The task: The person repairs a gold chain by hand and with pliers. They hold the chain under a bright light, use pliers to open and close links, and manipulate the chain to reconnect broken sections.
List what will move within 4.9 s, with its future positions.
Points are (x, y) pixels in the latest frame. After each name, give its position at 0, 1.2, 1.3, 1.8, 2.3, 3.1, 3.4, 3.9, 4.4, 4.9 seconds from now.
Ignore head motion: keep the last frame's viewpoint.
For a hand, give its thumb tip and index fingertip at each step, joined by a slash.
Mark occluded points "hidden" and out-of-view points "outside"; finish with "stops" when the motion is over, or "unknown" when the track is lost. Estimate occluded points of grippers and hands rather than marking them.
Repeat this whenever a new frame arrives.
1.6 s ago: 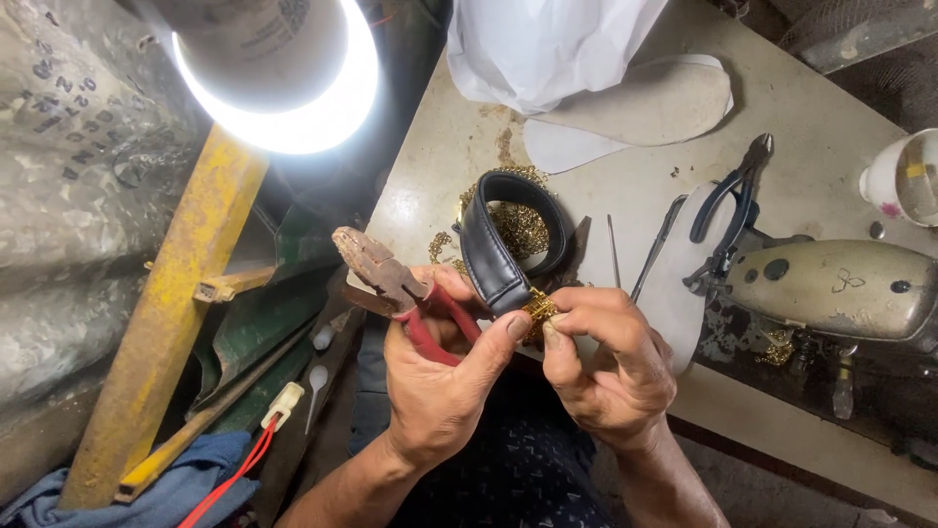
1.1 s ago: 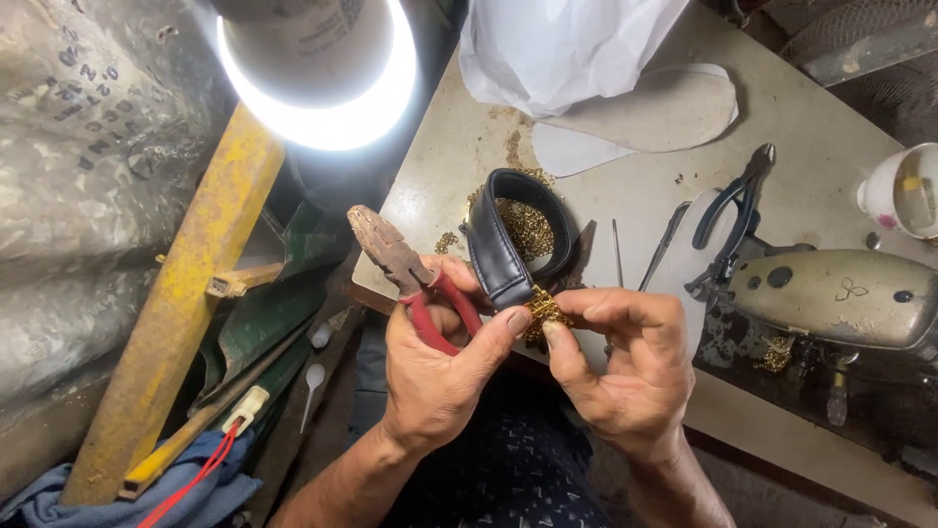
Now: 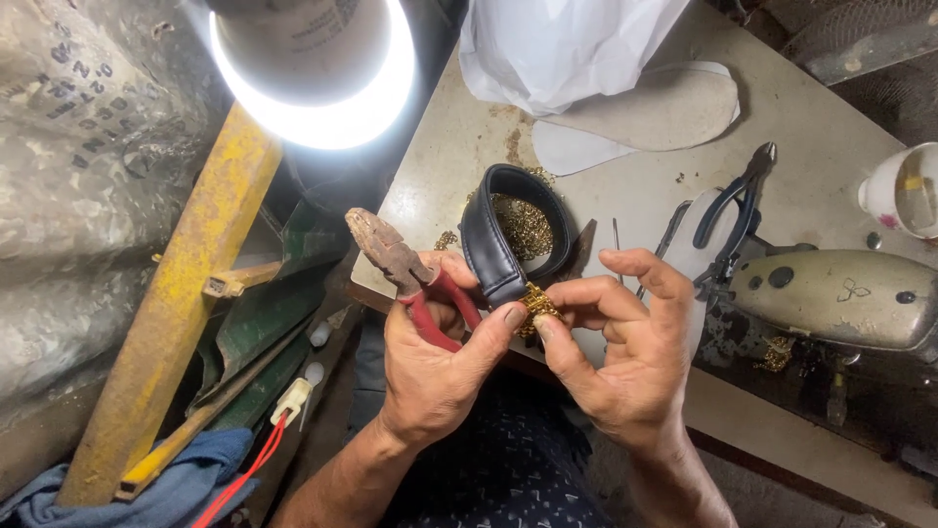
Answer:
red-handled pliers: (416, 285) (408, 309) (395, 339) (383, 340) (385, 289) (400, 277) (400, 293) (408, 313) (405, 319) (404, 321)
gold chain with black leather strap: (516, 267) (521, 249) (509, 245) (497, 262) (476, 264) (471, 248) (482, 245) (493, 233) stops
left hand: (519, 312)/(476, 283) (428, 327)/(413, 265) (406, 351)/(364, 320) (360, 358)/(361, 347) (450, 323)/(448, 292) (453, 299)/(458, 274) (424, 309)/(412, 314) (402, 332)/(384, 303) (378, 325)/(371, 284) (364, 319)/(365, 291)
right hand: (545, 324)/(607, 256) (552, 289)/(592, 242) (540, 282)/(578, 231) (529, 303)/(540, 234) (496, 313)/(515, 238) (486, 290)/(501, 225) (508, 276)/(509, 222) (499, 299)/(482, 271) (492, 310)/(487, 284) (491, 315)/(485, 288)

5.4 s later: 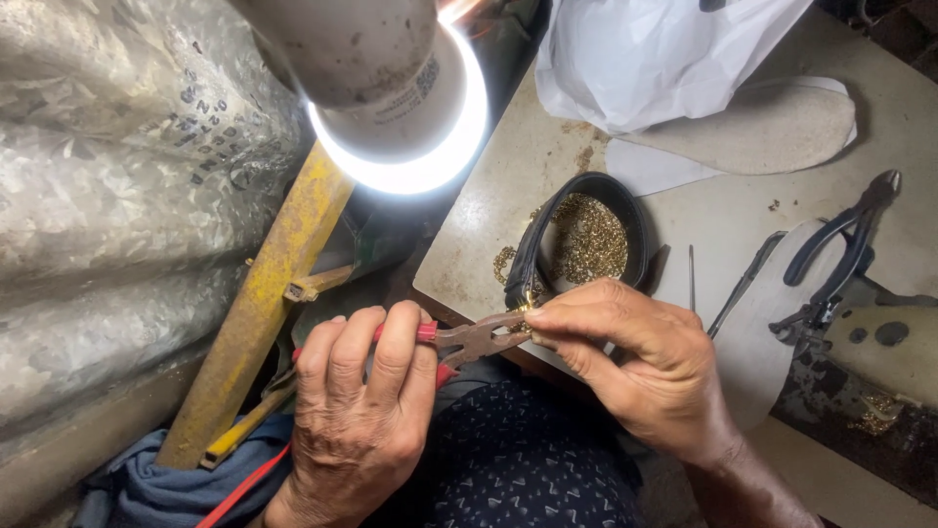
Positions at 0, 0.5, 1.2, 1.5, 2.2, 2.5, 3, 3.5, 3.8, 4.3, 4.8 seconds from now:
red-handled pliers: (457, 342) (455, 339) (456, 343) (462, 341) (467, 258) (511, 256) hidden hidden hidden hidden hidden
gold chain with black leather strap: (548, 268) (544, 266) (541, 268) (544, 267) (569, 296) (579, 307) (555, 250) (533, 235) (524, 235) stops
left hand: (439, 351)/(421, 336) (444, 356)/(421, 330) (444, 350)/(420, 347) (438, 342)/(423, 348) (474, 286)/(457, 280) (495, 349)/(525, 285) (520, 274)/(542, 238) (506, 264)/(505, 221) (498, 258)/(503, 232) (497, 241)/(503, 219) (509, 249)/(511, 226)
right hand: (544, 343)/(535, 322) (540, 327)/(528, 310) (537, 329)/(521, 314) (540, 329)/(529, 311) (575, 350)/(573, 308) (592, 361)/(564, 296) (584, 239)/(569, 211) (559, 208)/(562, 226) (558, 222)/(561, 228) (541, 220)/(545, 226) (557, 223)/(556, 231)

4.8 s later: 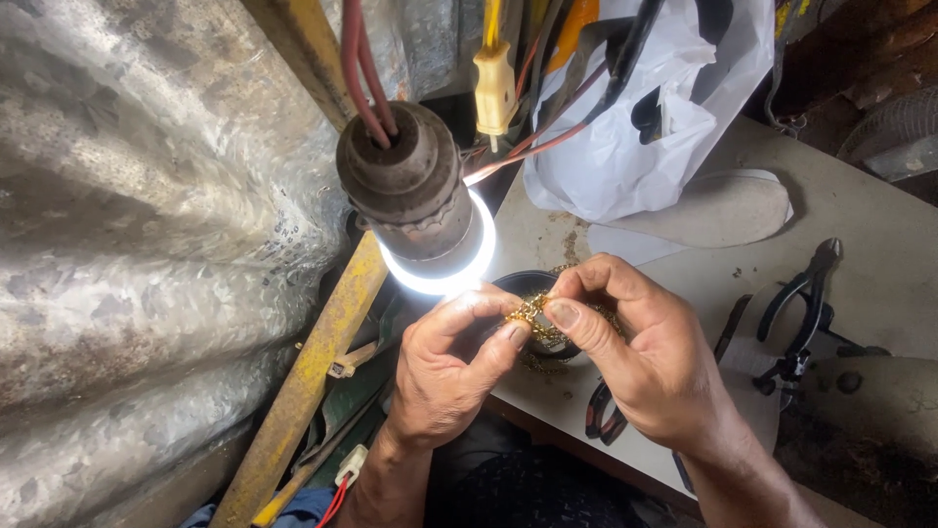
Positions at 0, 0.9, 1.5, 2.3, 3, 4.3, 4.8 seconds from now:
gold chain with black leather strap: (533, 317) (536, 317) (541, 309) (539, 309) (541, 311) (555, 309) (566, 324)
left hand: (521, 328)/(521, 310) (522, 330)/(523, 322) (531, 330)/(522, 318) (530, 333)/(523, 318) (537, 335)/(527, 322) (483, 375)/(464, 353) (505, 400)/(494, 389)
right hand: (559, 307)/(558, 313) (556, 312)/(546, 302) (557, 317)/(543, 321) (563, 318)/(546, 311) (564, 328)/(550, 322) (591, 307)/(568, 294) (591, 329)/(569, 313)

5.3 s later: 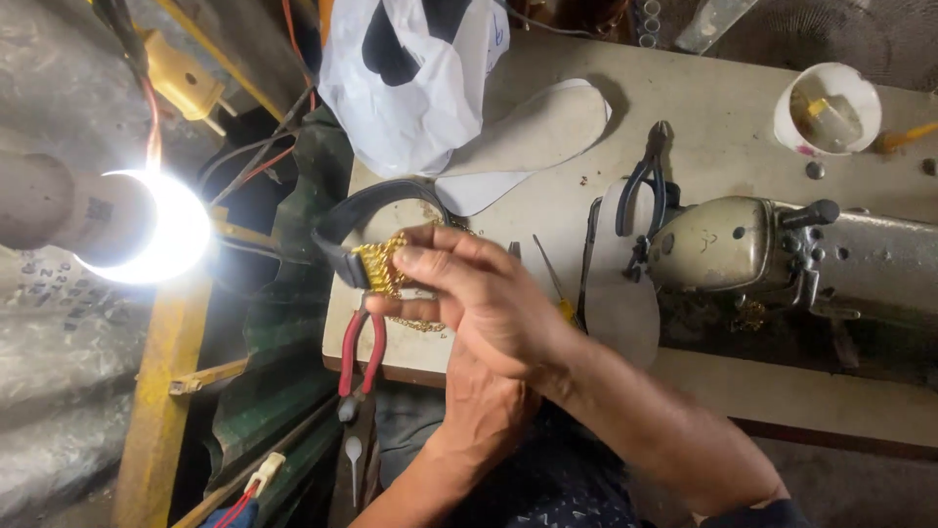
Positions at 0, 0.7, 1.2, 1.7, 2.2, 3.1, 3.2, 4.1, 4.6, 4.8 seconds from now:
gold chain with black leather strap: (380, 260) (382, 260) (333, 268) (318, 276) (328, 280) (331, 286) stops
dark-handled long-nose pliers: (483, 355) (470, 358) (350, 396) (341, 366) (341, 372) (349, 369) (351, 368) (360, 366) stops
left hand: (515, 345)/(512, 328) (486, 363)/(463, 348) (373, 407)/(351, 420) (352, 382)/(360, 414) (337, 402)/(358, 424) (347, 397)/(353, 426) (350, 395)/(362, 424) (362, 392)/(383, 407) (362, 387)/(376, 418) (360, 389)/(373, 420)
right hand: (407, 258)/(386, 249) (414, 259)/(402, 251) (357, 271)/(340, 266) (337, 278)/(326, 275) (345, 282)/(336, 279) (346, 293)/(339, 296) stops

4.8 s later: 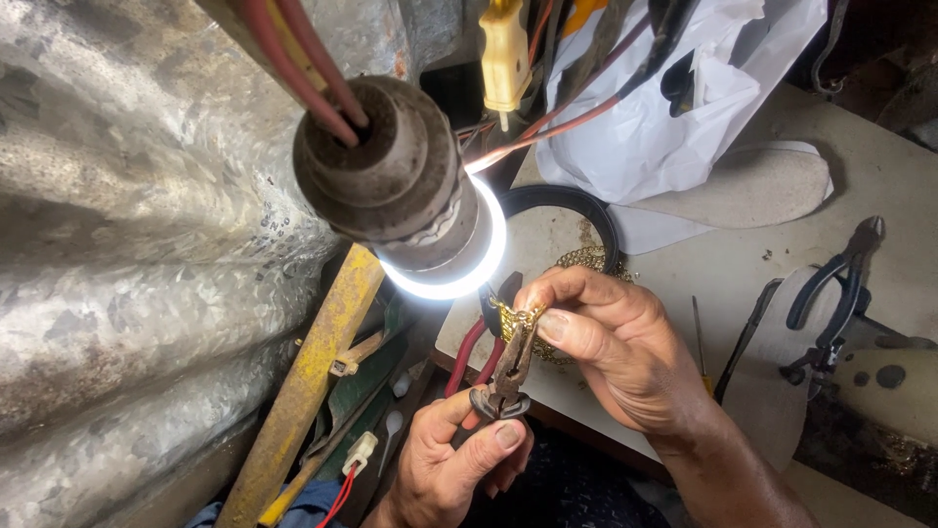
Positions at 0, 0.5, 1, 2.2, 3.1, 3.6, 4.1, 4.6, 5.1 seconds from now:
gold chain with black leather strap: (523, 311) (540, 305) (558, 303) (576, 304) (563, 304) (568, 305) stops
dark-handled long-nose pliers: (503, 389) (422, 446) (437, 390) (491, 339) (500, 343) (498, 336) (504, 329) stops
left hand: (518, 424)/(517, 457) (464, 420)/(464, 431) (504, 363)/(487, 364) (561, 348)/(551, 328) (555, 334)/(548, 327) (555, 341)/(553, 332) (558, 336)/(552, 327) (559, 337)/(556, 327) (556, 329)/(555, 321)
right hand: (548, 323)/(531, 317) (573, 308)/(553, 291) (583, 336)/(581, 327) (597, 346)/(598, 342) (576, 345)/(595, 309) (587, 344)/(579, 309) (583, 334)/(591, 308) (586, 333)/(576, 300) (589, 329)/(577, 324)

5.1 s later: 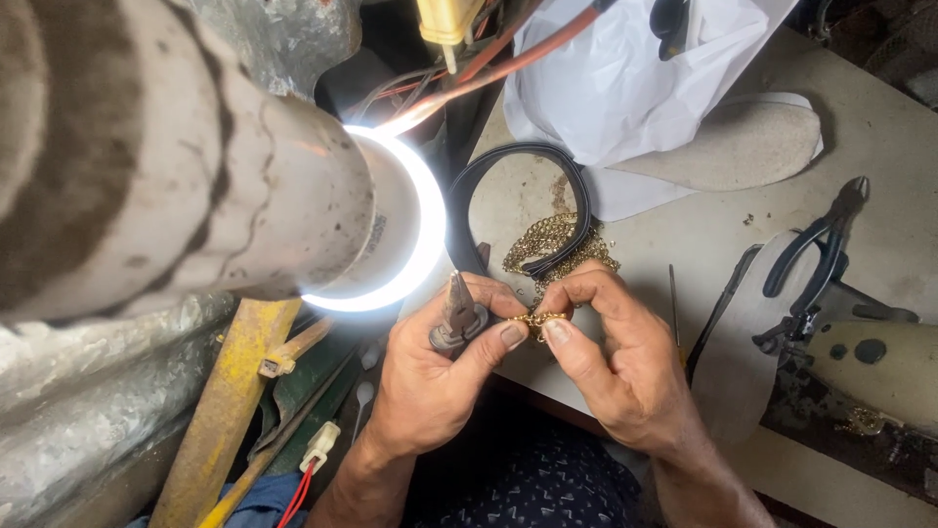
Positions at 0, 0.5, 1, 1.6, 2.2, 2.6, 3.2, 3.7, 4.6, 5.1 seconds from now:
gold chain with black leather strap: (536, 289) (533, 288) (534, 286) (536, 286) (531, 288) (532, 288) (531, 289) (533, 288) (528, 298) (513, 309)
dark-handled long-nose pliers: (459, 321) (437, 313) (440, 308) (446, 309) (444, 311) (434, 321) (434, 316) (440, 315) (406, 404) (437, 358)
left hand: (518, 323)/(518, 313) (509, 318)/(497, 304) (508, 313)/(498, 296) (512, 319)/(500, 300) (507, 325)/(499, 301) (506, 322)/(496, 311) (509, 326)/(484, 311) (515, 329)/(490, 314) (452, 379)/(443, 360) (494, 347)/(490, 324)
right hand: (556, 322)/(543, 314) (543, 326)/(544, 284) (548, 315)/(548, 292) (550, 319)/(554, 306) (545, 324)/(548, 291) (543, 323)/(553, 295) (537, 329)/(544, 303) (541, 327)/(556, 312) (548, 321)/(560, 294) (525, 344)/(536, 328)

